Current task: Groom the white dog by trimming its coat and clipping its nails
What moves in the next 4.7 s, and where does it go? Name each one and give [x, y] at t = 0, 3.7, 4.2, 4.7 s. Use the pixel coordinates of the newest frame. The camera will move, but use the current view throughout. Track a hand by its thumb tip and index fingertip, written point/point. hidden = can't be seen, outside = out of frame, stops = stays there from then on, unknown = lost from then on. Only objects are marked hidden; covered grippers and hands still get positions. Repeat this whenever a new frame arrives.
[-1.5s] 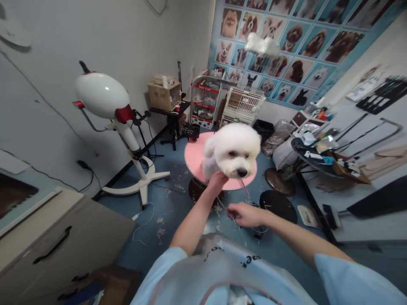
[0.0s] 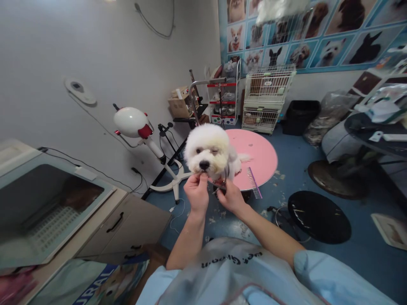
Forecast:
silver curved grooming scissors: [218, 186] hidden hidden [211, 181]
fluffy white dog: [212, 154] [222, 153] [218, 154] [217, 154]

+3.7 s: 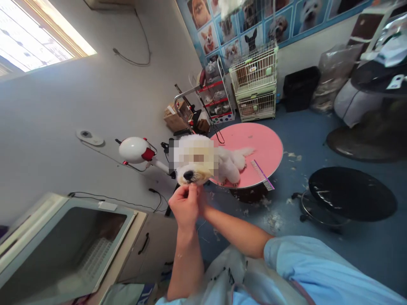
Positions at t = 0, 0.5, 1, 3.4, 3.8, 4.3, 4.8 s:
silver curved grooming scissors: hidden hidden [208, 188] hidden [193, 172] stops
fluffy white dog: [203, 161] [200, 162] [198, 163] [170, 184] [169, 184] [175, 180] [181, 177]
left hand: [194, 183]/[198, 191] [191, 185]/[194, 191] [191, 187]/[195, 193] [175, 201]/[186, 206] [174, 203]/[185, 209] [182, 204]/[191, 211] [185, 202]/[195, 209]

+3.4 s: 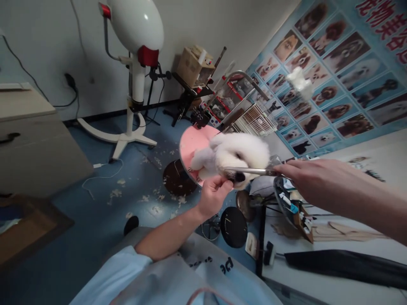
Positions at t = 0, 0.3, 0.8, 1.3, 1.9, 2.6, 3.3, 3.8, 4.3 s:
silver curved grooming scissors: hidden [258, 171] [256, 171] [255, 170] [267, 161] [263, 162] [244, 186] [233, 187] [252, 180]
left hand: [234, 181]/[231, 191] [232, 183]/[228, 193] [231, 187]/[226, 197] [229, 186]/[225, 197] [231, 185]/[227, 196] [231, 190]/[228, 199] [222, 198]/[220, 198] [246, 183]/[237, 188] [247, 184]/[237, 188]

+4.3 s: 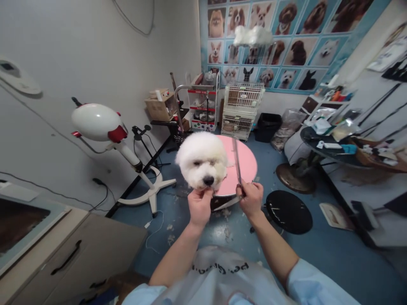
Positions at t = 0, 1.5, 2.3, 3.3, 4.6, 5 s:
silver curved grooming scissors: [238, 169] [262, 224] [245, 187] [270, 172] [232, 134] [226, 120]
purple grooming comb: hidden [268, 207] [212, 176] [224, 141] [204, 158] [205, 154]
fluffy white dog: [202, 162] [210, 174] [202, 175] [208, 175] [208, 183] [211, 182]
left hand: [212, 186]/[212, 193] [188, 208]/[194, 211] [213, 208]/[214, 209] [213, 210]/[214, 211] [211, 219]/[213, 220] [220, 214]/[220, 217]
right hand: [239, 186]/[237, 179] [263, 229]/[261, 228] [241, 170]/[236, 169] [249, 164]/[244, 162] [222, 153]/[233, 152] [223, 146]/[230, 148]

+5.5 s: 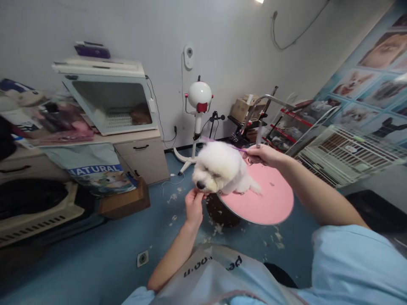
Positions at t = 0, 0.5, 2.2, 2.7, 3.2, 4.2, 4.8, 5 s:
silver curved grooming scissors: [259, 138] [262, 153] hidden [245, 167] [245, 164] [246, 168] [253, 162] [254, 161]
purple grooming comb: [228, 147] [238, 160] hidden hidden hidden [253, 210] stops
fluffy white dog: [221, 168] [222, 167] [232, 155] [229, 152] [229, 151] [230, 153] [228, 157] [227, 156]
left hand: [205, 189]/[203, 191] [204, 189]/[202, 190] [222, 170]/[221, 173] [221, 169]/[221, 173] [220, 169]/[219, 173] [217, 170]/[217, 174] [213, 173]/[214, 178] [212, 174]/[212, 179]
right hand: [246, 147]/[248, 153] [249, 159]/[248, 163] unknown

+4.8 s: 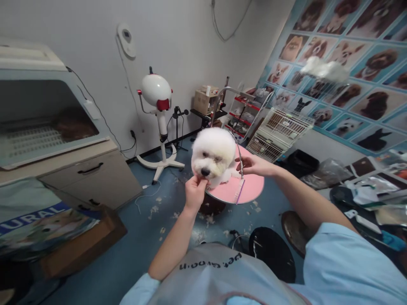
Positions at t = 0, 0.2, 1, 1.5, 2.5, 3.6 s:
silver curved grooming scissors: [240, 156] [241, 155] [229, 141] [226, 139] hidden [216, 136]
fluffy white dog: [214, 156] [212, 155] [204, 157] [203, 159] stops
left hand: [207, 178]/[208, 182] [206, 179]/[207, 183] [202, 183]/[204, 186] [200, 186]/[203, 190] stops
right hand: [240, 174]/[233, 164] [243, 171]/[235, 161] [249, 151]/[248, 148] [245, 152]/[245, 149] unknown

